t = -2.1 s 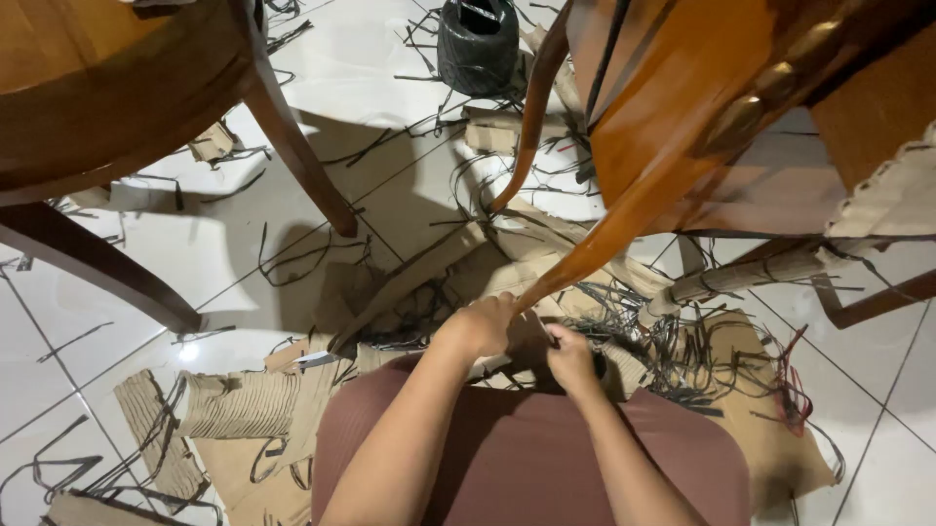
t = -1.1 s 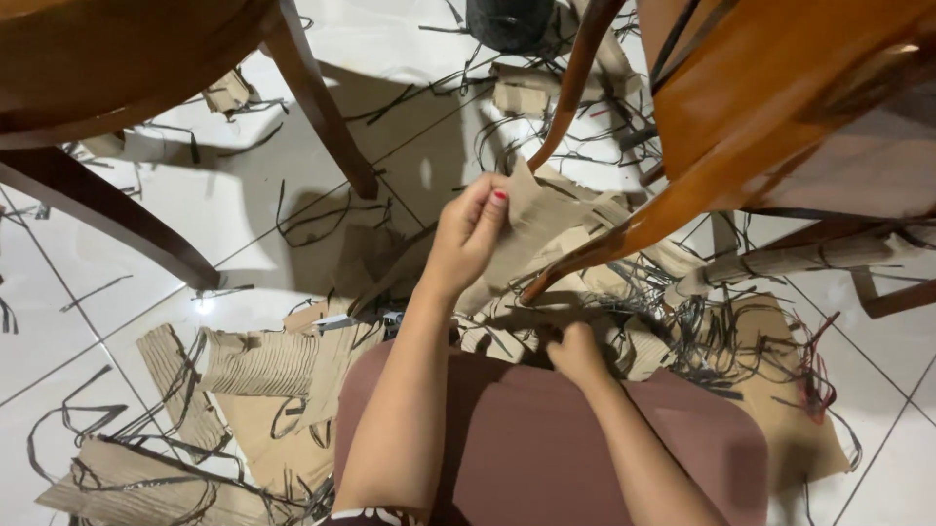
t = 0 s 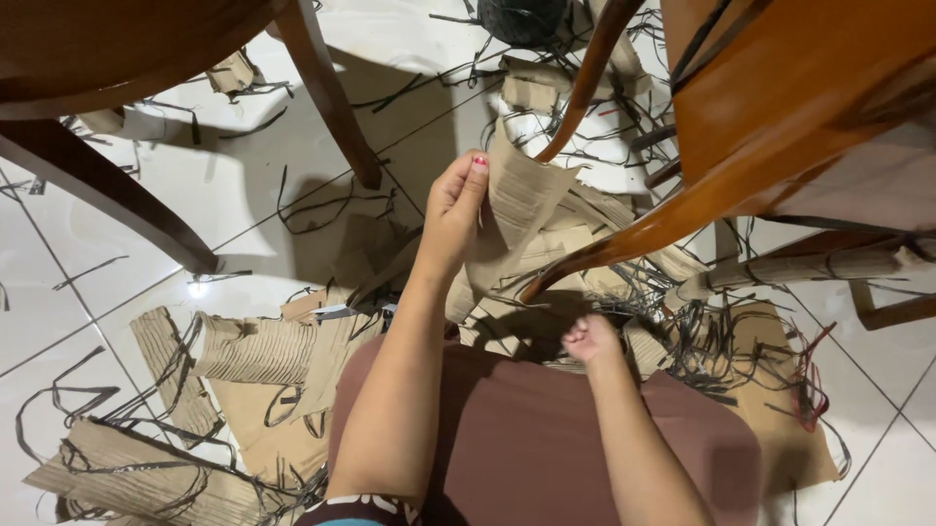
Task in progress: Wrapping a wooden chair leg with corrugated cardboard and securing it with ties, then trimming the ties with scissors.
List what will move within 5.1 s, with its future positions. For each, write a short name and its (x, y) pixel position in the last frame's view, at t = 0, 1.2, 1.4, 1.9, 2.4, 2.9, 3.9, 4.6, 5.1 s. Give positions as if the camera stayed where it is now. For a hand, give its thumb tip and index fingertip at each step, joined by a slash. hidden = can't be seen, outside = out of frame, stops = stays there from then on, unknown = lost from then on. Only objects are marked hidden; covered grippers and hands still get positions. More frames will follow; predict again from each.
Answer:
brown corrugated cardboard sheet: (512, 207) (466, 257) (452, 268) (460, 254) (475, 251) (516, 328) (559, 338) (503, 296) (578, 356)
black plastic tie: hidden hidden hidden hidden (579, 293) (615, 295) (621, 291) (719, 284) (665, 308)
left hand: (479, 157)/(502, 169) (511, 210)/(496, 242) (493, 213)/(488, 241) (486, 183)/(496, 202) (500, 184)/(508, 205) (581, 297)/(582, 288) (619, 323)/(622, 319) (567, 253)/(547, 242) (651, 330)/(670, 303)
right hand: (582, 319)/(587, 322) (558, 343)/(571, 324) (524, 336)/(523, 334) (513, 312)/(510, 311) (578, 280)/(573, 291) (644, 304)/(630, 305) (633, 300)/(633, 296) (747, 293)/(728, 278) (713, 320)/(692, 317)

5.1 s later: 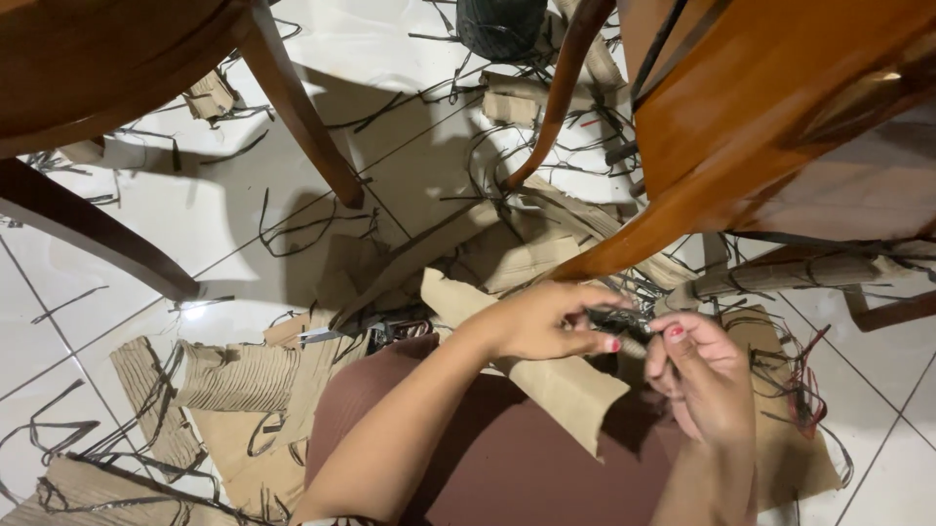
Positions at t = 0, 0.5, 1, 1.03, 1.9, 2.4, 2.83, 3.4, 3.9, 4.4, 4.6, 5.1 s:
brown corrugated cardboard sheet: (538, 374) (565, 315) (597, 270) (596, 270) (609, 261) (608, 258) (584, 277) (582, 278) (601, 286) (598, 246) stops
black plastic tie: (626, 321) (655, 323) (680, 323) (680, 319) (667, 278) (670, 263) (637, 249) (592, 229) (603, 275) (635, 271) (642, 303) (635, 289)
left hand: (609, 345)/(629, 316) (565, 241)/(586, 249) (563, 234)/(560, 207) (571, 240)/(561, 210) (623, 276)/(608, 240) (613, 265)/(605, 237) (613, 248)/(610, 230) (618, 237)/(614, 222) (613, 267)/(616, 267) (631, 276)/(641, 278) (633, 295)/(643, 304) (619, 312)/(630, 303)
right hand: (674, 333)/(654, 329) (655, 345)/(673, 312) (627, 289)/(672, 277) (631, 285)/(674, 276) (664, 287)/(658, 290) (649, 271)/(647, 257) (649, 249)/(653, 228) (660, 252)/(649, 236) (667, 242)/(701, 247) (667, 259)/(664, 264) (634, 277)/(653, 256) (648, 303)/(619, 289)

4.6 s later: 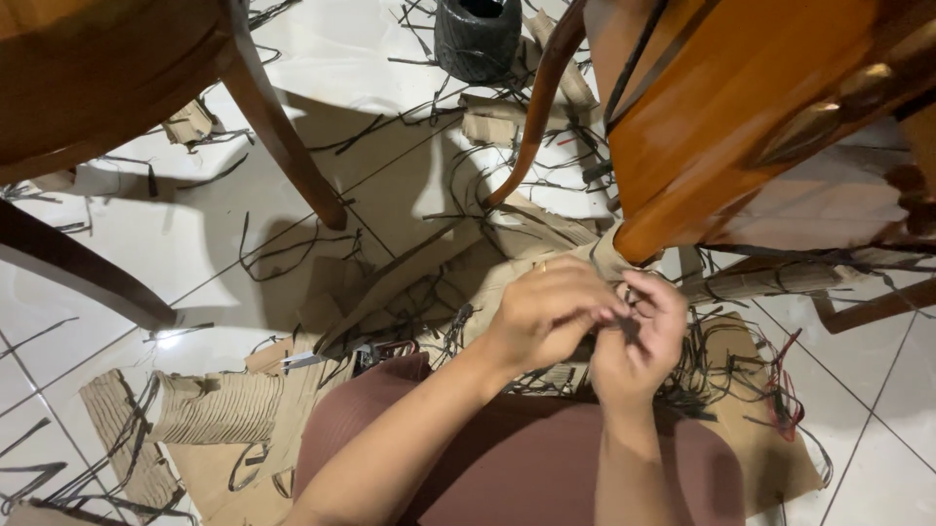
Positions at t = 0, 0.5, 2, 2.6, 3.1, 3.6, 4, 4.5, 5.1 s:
black plastic tie: (626, 314) (618, 302) (627, 321) (629, 296) (642, 290) (617, 294) (611, 296) (604, 293) (615, 293)
left hand: (617, 307)/(627, 316) (604, 324)/(614, 315) (629, 307)/(638, 299) (608, 292)/(616, 280) (620, 281)/(615, 276) (596, 328)/(584, 305) (611, 323)/(611, 303) (569, 304)/(582, 308) (568, 294)/(561, 273)
right hand: (617, 290)/(634, 269) (631, 314)/(603, 301) (641, 341)/(642, 318) (636, 310)/(635, 308) (641, 294)/(631, 299) (643, 303)/(626, 316) (637, 311)/(627, 304) (626, 307)/(617, 301) (644, 301)/(633, 302)

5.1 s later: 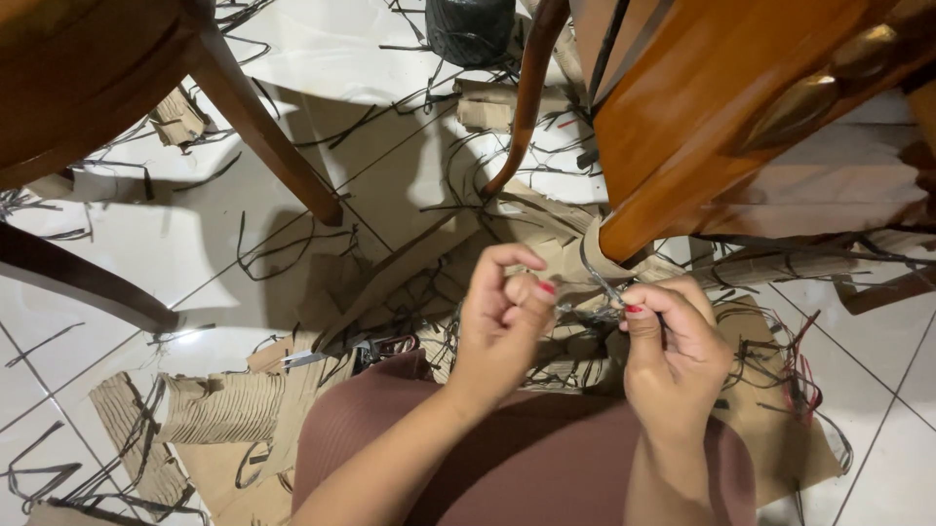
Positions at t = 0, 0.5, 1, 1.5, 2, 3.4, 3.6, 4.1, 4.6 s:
black plastic tie: (603, 288) (603, 290) (609, 279) (595, 307) (605, 271) (615, 274) (609, 271) (625, 276) (637, 292)
left hand: (551, 291)/(544, 269) (563, 298)/(577, 318) (533, 275)/(538, 316) (504, 262)/(523, 289) (514, 272)/(533, 313) (614, 365)/(625, 351) (489, 466)/(572, 406) (603, 296)/(615, 300) (618, 285)/(611, 278)
right hand: (635, 295)/(623, 296) (636, 285)/(624, 296) (686, 290)/(678, 295) (637, 307)/(638, 319) (639, 259)/(631, 270) (619, 314)/(623, 274) (631, 264)/(630, 273) (636, 265)/(628, 274) (623, 303)/(628, 318)

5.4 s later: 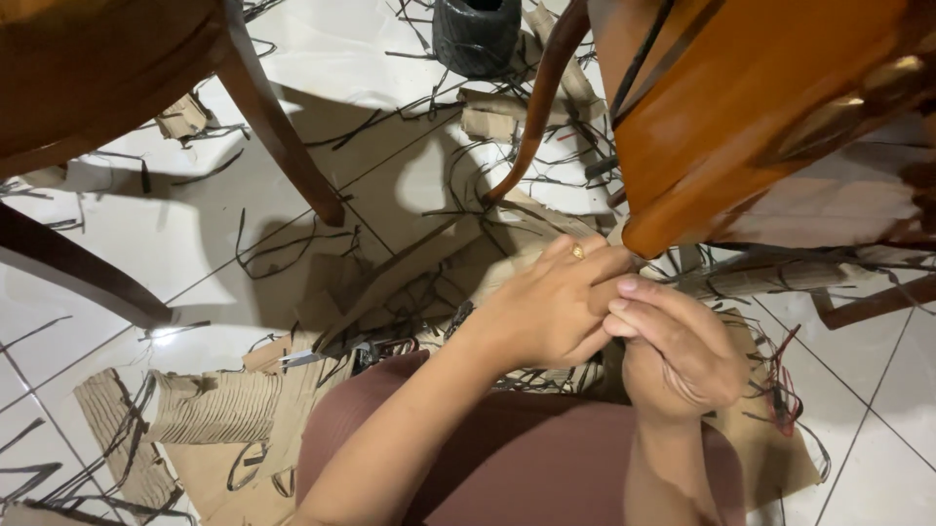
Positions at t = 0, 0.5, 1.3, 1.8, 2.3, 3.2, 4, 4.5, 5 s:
black plastic tie: (641, 269) (643, 292) (635, 295) (625, 281) (619, 283) (635, 288) (624, 288) (624, 279) (616, 275)
left hand: (621, 321)/(625, 293) (629, 307)/(639, 290) (629, 285)/(627, 281) (610, 275)/(618, 276) (614, 311)/(618, 304) (620, 307)/(631, 279) (612, 305)/(604, 295) (575, 261)/(567, 254) (541, 269)/(550, 264)
right hand: (613, 295)/(617, 305) (620, 312)/(654, 278) (657, 333)/(653, 299) (619, 283)/(624, 285) (614, 289)/(625, 284) (642, 297)/(626, 294) (622, 302)/(632, 297) (672, 290)/(681, 296) (610, 315)/(613, 306)

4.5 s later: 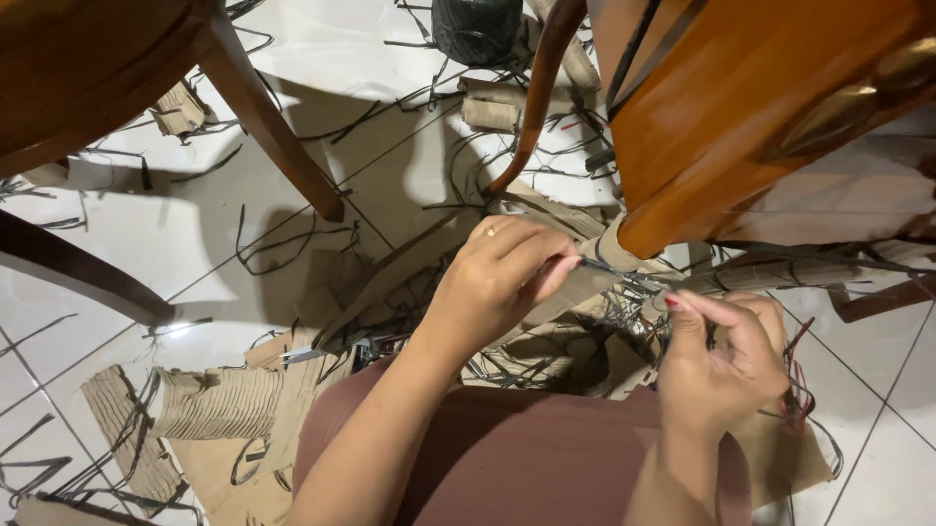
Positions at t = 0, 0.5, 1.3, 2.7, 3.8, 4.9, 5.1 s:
black plastic tie: hidden hidden (448, 348) (575, 336) (548, 251) (600, 322) (595, 334)
left hand: (574, 258)/(566, 251) (540, 266)/(550, 261) (452, 266)/(462, 262) (540, 303)/(537, 330) (563, 238)/(588, 243) (583, 333)/(593, 326) (588, 324)/(611, 320)
right hand: (678, 286)/(688, 292) (614, 310)/(617, 301) (446, 349)/(448, 338) (611, 339)/(602, 329) (634, 300)/(630, 295) (603, 333)/(596, 327) (602, 350)/(592, 341)

